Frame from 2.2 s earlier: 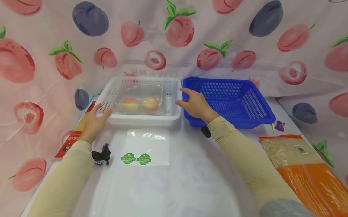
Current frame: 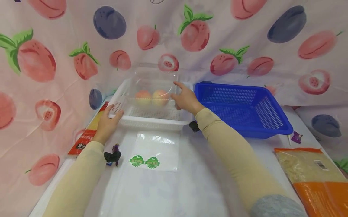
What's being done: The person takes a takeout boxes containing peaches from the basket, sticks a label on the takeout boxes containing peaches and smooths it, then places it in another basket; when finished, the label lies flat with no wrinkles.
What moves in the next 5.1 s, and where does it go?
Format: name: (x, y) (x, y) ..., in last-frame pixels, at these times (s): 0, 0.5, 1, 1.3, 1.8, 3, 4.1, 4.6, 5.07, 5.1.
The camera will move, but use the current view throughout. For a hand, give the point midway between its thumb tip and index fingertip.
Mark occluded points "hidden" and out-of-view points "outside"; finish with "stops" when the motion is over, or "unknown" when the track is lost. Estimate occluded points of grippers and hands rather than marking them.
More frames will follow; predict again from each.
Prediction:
clear plastic box of peaches: (152, 88) (172, 81) (200, 94) (213, 103) (230, 126) (229, 161) (236, 153) stops
right hand: (173, 88) (195, 81) (228, 94) (245, 104) (266, 131) (259, 164) (265, 153) (267, 152) (275, 149) (277, 148)

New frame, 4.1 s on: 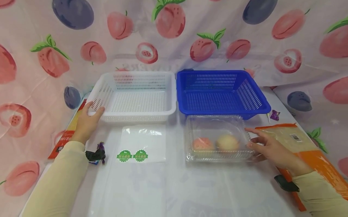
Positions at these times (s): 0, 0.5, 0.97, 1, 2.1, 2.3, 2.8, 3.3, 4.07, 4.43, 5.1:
left hand: (98, 104) (98, 104) (95, 105) (95, 105) (117, 142) (120, 145) (121, 146) (123, 145) (132, 157) (129, 153) (131, 151)
right hand: (245, 135) (247, 134) (254, 130) (256, 129) (174, 135) (162, 143) (148, 154) (149, 155) (148, 153) (146, 152) (145, 152)

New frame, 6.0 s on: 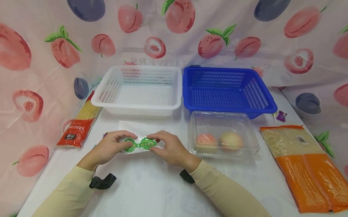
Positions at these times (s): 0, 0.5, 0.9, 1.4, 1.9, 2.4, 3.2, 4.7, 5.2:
green round label sticker: (147, 143) (148, 143) (161, 137) (195, 125) (217, 127) (220, 127) stops
right hand: (149, 143) (152, 141) (165, 136) (199, 125) (219, 126) (222, 127) (224, 126) (221, 126) (217, 127)

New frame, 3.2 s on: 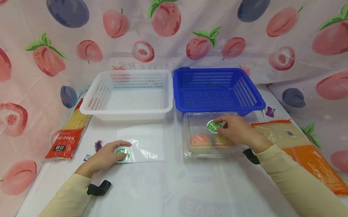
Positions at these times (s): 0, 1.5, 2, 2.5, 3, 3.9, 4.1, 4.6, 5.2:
clear plastic box of peaches: (215, 134) (215, 134) (215, 134) (215, 134) (215, 134) (215, 134) (215, 134) (216, 134) (219, 141)
green round label sticker: (214, 127) (214, 127) (214, 127) (214, 127) (214, 127) (214, 127) (214, 127) (214, 126) (217, 133)
left hand: (131, 151) (131, 151) (131, 149) (127, 138) (140, 136) (181, 136) (186, 135) (193, 132) (194, 140)
right hand: (216, 126) (213, 126) (210, 127) (208, 130) (211, 130) (223, 122) (231, 123) (239, 130) (244, 137)

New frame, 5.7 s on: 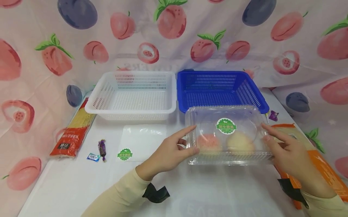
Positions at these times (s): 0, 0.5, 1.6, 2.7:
clear plastic box of peaches: (228, 134) (228, 100) (221, 82) (216, 91)
green round label sticker: (226, 126) (227, 94) (221, 76) (215, 86)
left hand: (199, 137) (198, 106) (190, 113) (190, 105)
right hand: (263, 129) (266, 99) (249, 77) (238, 87)

